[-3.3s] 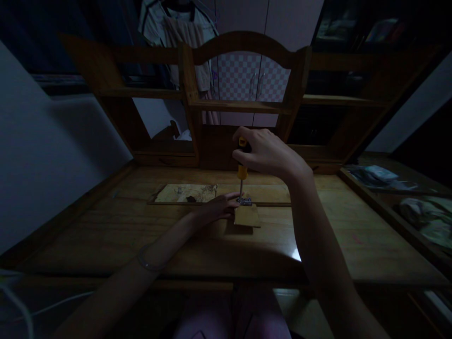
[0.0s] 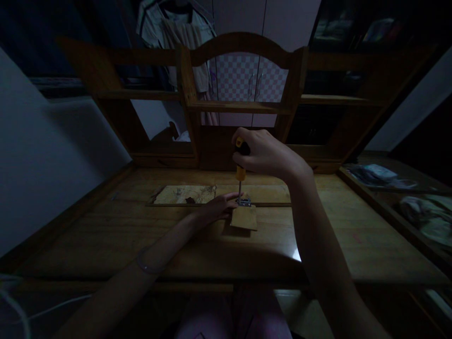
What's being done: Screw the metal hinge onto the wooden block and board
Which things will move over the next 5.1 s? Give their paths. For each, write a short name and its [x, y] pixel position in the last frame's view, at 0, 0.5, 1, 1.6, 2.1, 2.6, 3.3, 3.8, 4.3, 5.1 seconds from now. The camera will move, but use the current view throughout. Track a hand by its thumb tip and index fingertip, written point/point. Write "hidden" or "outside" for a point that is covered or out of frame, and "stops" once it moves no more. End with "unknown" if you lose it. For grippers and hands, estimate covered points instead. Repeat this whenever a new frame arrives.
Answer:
right hand: [237, 155]/[233, 147] [236, 155]/[237, 146] [233, 156]/[236, 149] [232, 152]/[234, 147] [232, 150]/[229, 148] [234, 151]/[231, 146] [235, 154]/[228, 142] [236, 153]/[230, 138] [235, 151]/[230, 142] [234, 152]/[232, 142]

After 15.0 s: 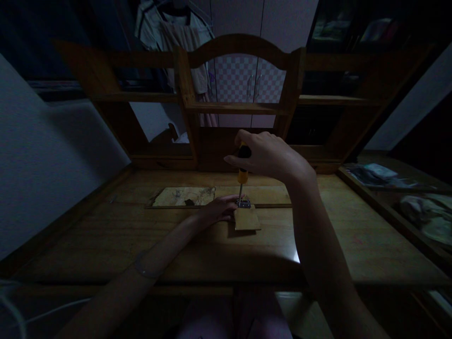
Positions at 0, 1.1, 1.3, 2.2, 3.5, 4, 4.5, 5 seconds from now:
right hand: [230, 156]/[237, 145] [233, 152]/[236, 148] [233, 155]/[234, 148] [231, 157]/[233, 152] [231, 157]/[228, 154] [231, 157]/[231, 149] [231, 155]/[230, 146] [232, 153]/[226, 147]

